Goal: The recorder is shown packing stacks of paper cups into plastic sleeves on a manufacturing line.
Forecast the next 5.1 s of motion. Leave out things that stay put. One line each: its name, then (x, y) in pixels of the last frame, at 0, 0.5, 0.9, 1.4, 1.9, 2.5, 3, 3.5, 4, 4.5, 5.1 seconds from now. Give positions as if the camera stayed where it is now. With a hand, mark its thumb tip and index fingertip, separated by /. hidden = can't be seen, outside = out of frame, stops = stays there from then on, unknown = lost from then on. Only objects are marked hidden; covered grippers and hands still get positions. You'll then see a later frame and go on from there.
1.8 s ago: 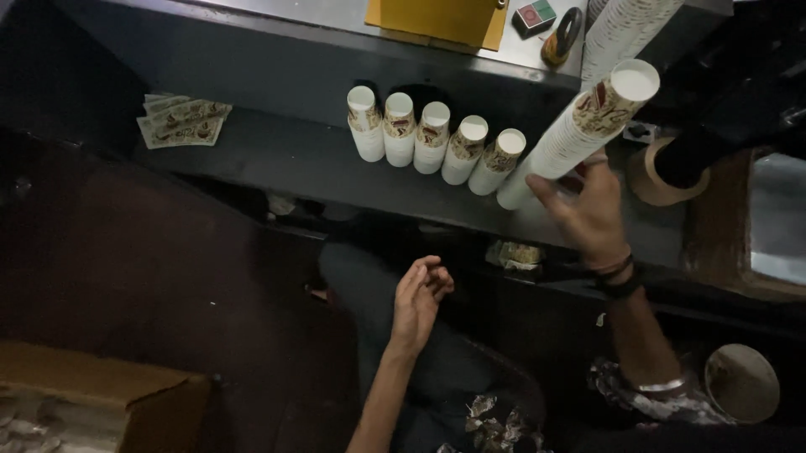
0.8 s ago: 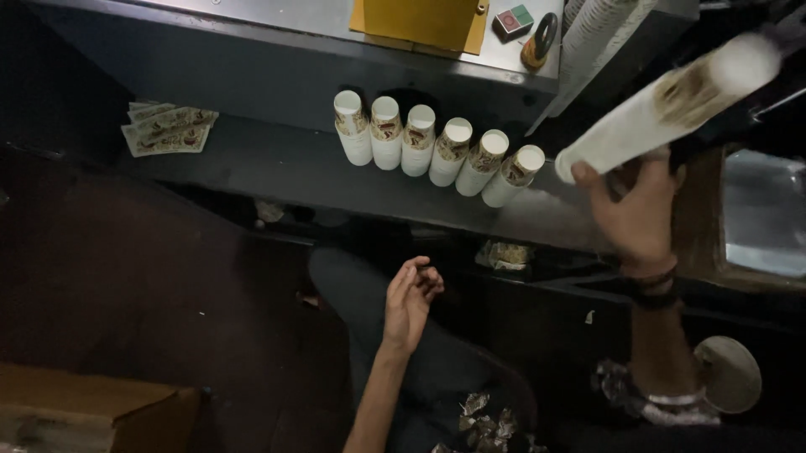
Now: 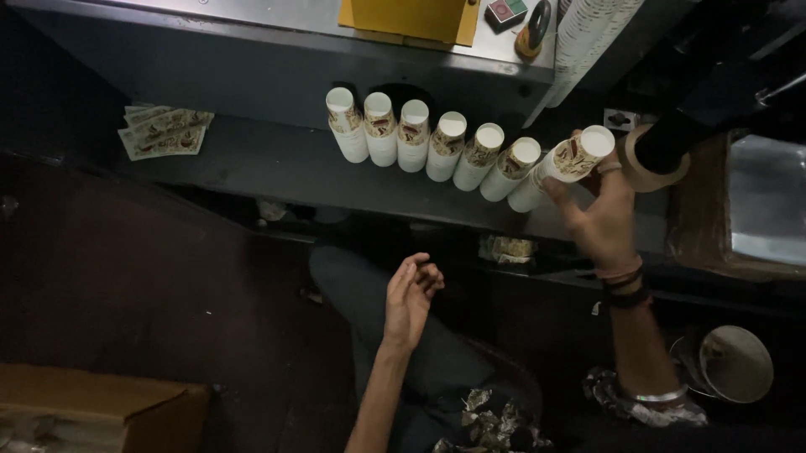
short stack of paper cups: (577, 154) (644, 129) (582, 152) (590, 148) stops
stack of paper cups: (534, 189) (534, 189) (534, 189) (552, 179) (579, 198) (565, 202) (609, 182) (548, 174) stops
bundle of clear plastic sleeves: (768, 199) (768, 199) (768, 199) (768, 199) (768, 199) (768, 199) (768, 199) (768, 199) (768, 199) (769, 185) (768, 216)
right hand: (543, 181)/(576, 137) (596, 152)/(643, 112) (571, 156)/(626, 119) (538, 185)/(558, 167) (573, 211)/(590, 185) (545, 211)/(569, 201) (568, 193)/(602, 165) (562, 207)/(599, 168) (753, 194)/(772, 216) (782, 207)/(777, 203) (786, 221)/(771, 234)

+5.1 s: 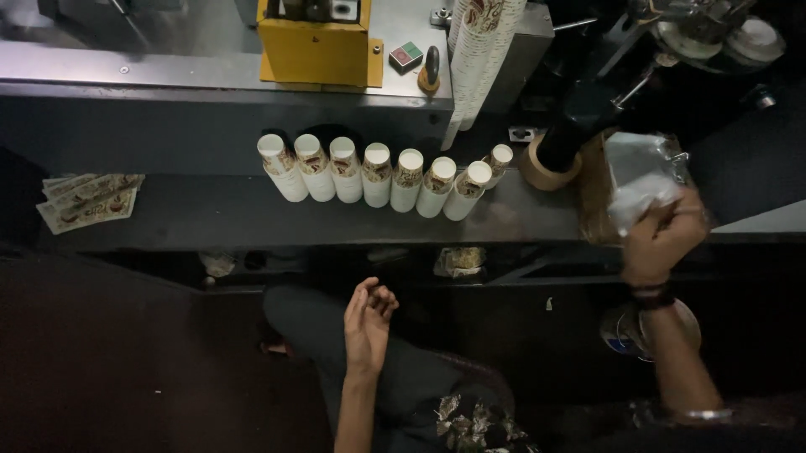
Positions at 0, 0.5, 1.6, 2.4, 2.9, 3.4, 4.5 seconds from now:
bundle of clear plastic sleeves: (642, 199) (415, 325) (420, 333) (418, 351) (413, 347) (413, 345) (389, 376)
left hand: (363, 293)/(378, 282) (413, 334)/(403, 307) (404, 344)/(401, 339) (409, 352)/(403, 352) (409, 351)/(400, 349) (394, 353)/(396, 345) (384, 400)/(380, 385)
right hand: (655, 201)/(649, 213) (421, 299)/(412, 306) (427, 357)/(427, 277) (415, 318)/(410, 326) (410, 324)/(400, 304) (415, 312)/(403, 312) (399, 335)/(392, 325)

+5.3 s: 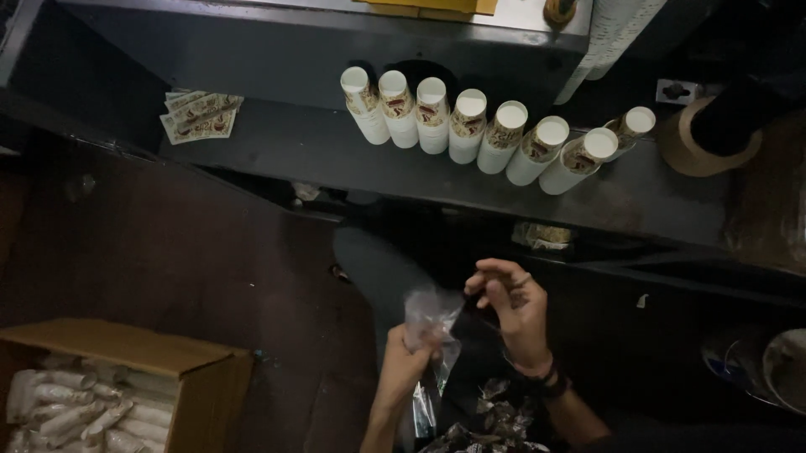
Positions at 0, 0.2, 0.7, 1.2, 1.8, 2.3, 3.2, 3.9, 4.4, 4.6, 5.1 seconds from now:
bundle of clear plastic sleeves: (431, 340) (433, 337) (436, 338) (376, 314) (353, 309) (380, 304) (330, 316) (371, 313) (411, 294) (403, 292) (411, 316)
clear plastic sleeve: hidden hidden (462, 361) (465, 321) (442, 305) (416, 336) (374, 385) (408, 326) (344, 340) (316, 319) (437, 348)
left hand: (440, 335)/(440, 340) (448, 337)/(441, 326) (452, 346)/(451, 334) (416, 325)/(416, 314) (384, 311)/(392, 305) (410, 318)/(420, 315) (358, 312)/(366, 304) (397, 329)/(403, 331) (435, 315)/(426, 297) (429, 315)/(425, 300) (431, 343)/(435, 337)
right hand: (484, 283)/(476, 269) (437, 334)/(461, 263) (476, 280)/(474, 272) (514, 302)/(504, 294) (495, 295)/(487, 293) (423, 376)/(420, 370) (423, 368)/(423, 356) (476, 274)/(473, 273) (463, 266)/(460, 260) unknown

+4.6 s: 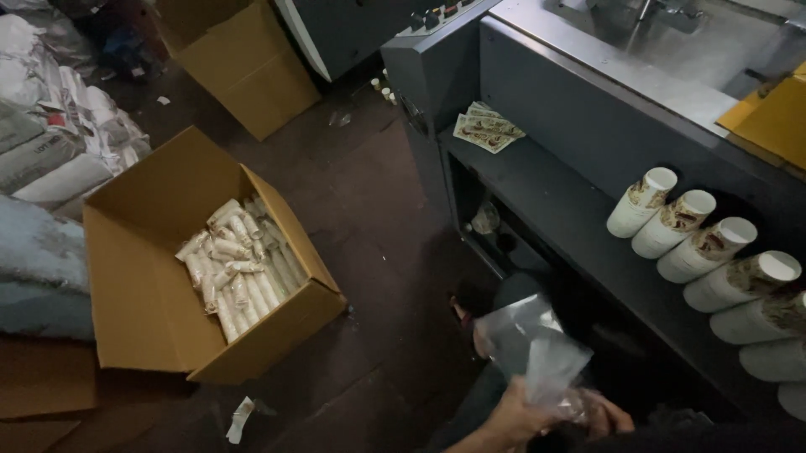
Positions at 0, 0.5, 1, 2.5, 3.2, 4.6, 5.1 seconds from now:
stack of paper cups: (792, 399) (792, 399) (792, 399) outside (210, 252) hidden hidden
bundle of clear plastic sleeves: (552, 372) (556, 398) outside (500, 393) (441, 372) (529, 421) (493, 402)
clear plastic sleeve: (516, 330) (582, 444) outside outside (210, 252) hidden hidden
left hand: (563, 412)/(564, 397) (562, 436)/(562, 434) outside (507, 440)/(517, 412) (423, 330)/(437, 327) outside/(552, 438) (514, 410)/(513, 416)

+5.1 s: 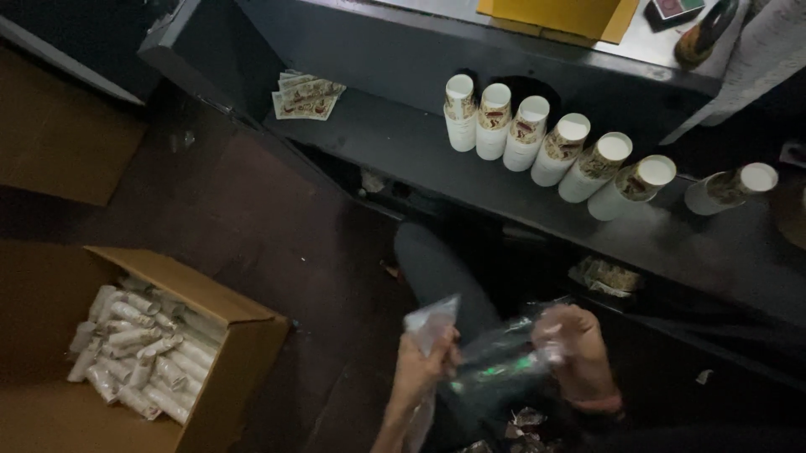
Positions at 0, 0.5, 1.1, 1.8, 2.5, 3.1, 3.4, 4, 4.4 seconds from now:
stack of paper cups: (631, 187) (631, 187) (631, 187) (613, 230) (479, 366) (446, 373) (239, 358) hidden hidden
bundle of clear plastic sleeves: (431, 335) (445, 327) (519, 383) (540, 269) (451, 356) (404, 368) (277, 419) (428, 342) (439, 338)
clear plastic sleeve: (504, 360) (408, 343) (508, 413) (557, 324) (477, 362) (446, 373) (236, 359) hidden hidden
left hand: (449, 330)/(453, 335) (478, 326)/(478, 316) (504, 387)/(522, 377) (567, 249)/(567, 252) (471, 374)/(479, 336) (414, 387)/(422, 351) (239, 405)/(257, 395) (425, 366)/(398, 308) (453, 357)/(416, 299)
right hand: (546, 321)/(539, 326) (502, 310)/(488, 303) (516, 391)/(516, 392) (597, 230)/(625, 206) (527, 299)/(514, 300) (454, 358)/(449, 344) (458, 320)/(457, 297) (453, 339)/(450, 325) (450, 346)/(447, 328)

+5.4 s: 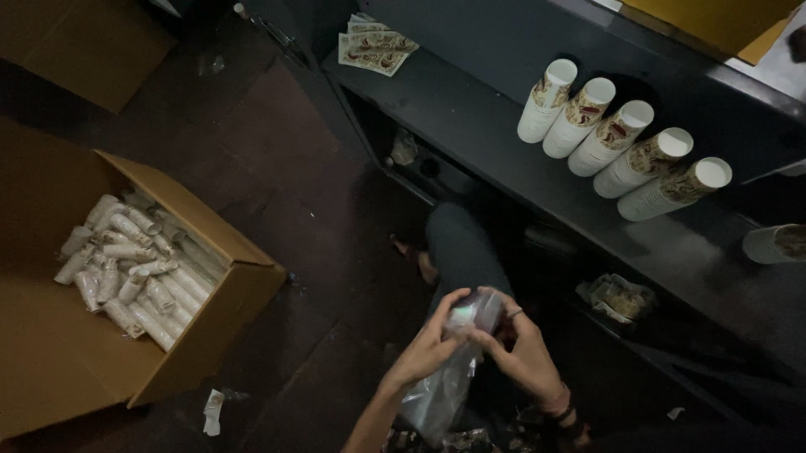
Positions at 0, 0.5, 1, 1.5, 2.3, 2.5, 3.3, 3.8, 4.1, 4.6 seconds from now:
bundle of clear plastic sleeves: (453, 359) (458, 331) (459, 368) (470, 331) (435, 308) (486, 302) (509, 318) (480, 313) (497, 330) (470, 315)
clear plastic sleeve: hidden hidden hidden hidden (535, 368) (458, 336) (531, 333) (528, 332) (542, 317) (554, 384)
left hand: (471, 333)/(466, 292) (469, 320)/(462, 293) (473, 371)/(468, 356) (482, 337)/(482, 346) (472, 320)/(473, 320) (503, 332)/(511, 333) (533, 347)/(522, 312) (506, 321)/(507, 331) (512, 332)/(508, 328) (496, 314)/(506, 320)
right hand: (471, 336)/(481, 290) (458, 339)/(482, 285) (497, 318)/(493, 316) (510, 316)/(500, 293) (601, 336)/(577, 345) (543, 319)/(534, 312) (546, 324)/(539, 309) (545, 324)/(535, 323) (553, 320)/(551, 296) (554, 343)/(552, 341)

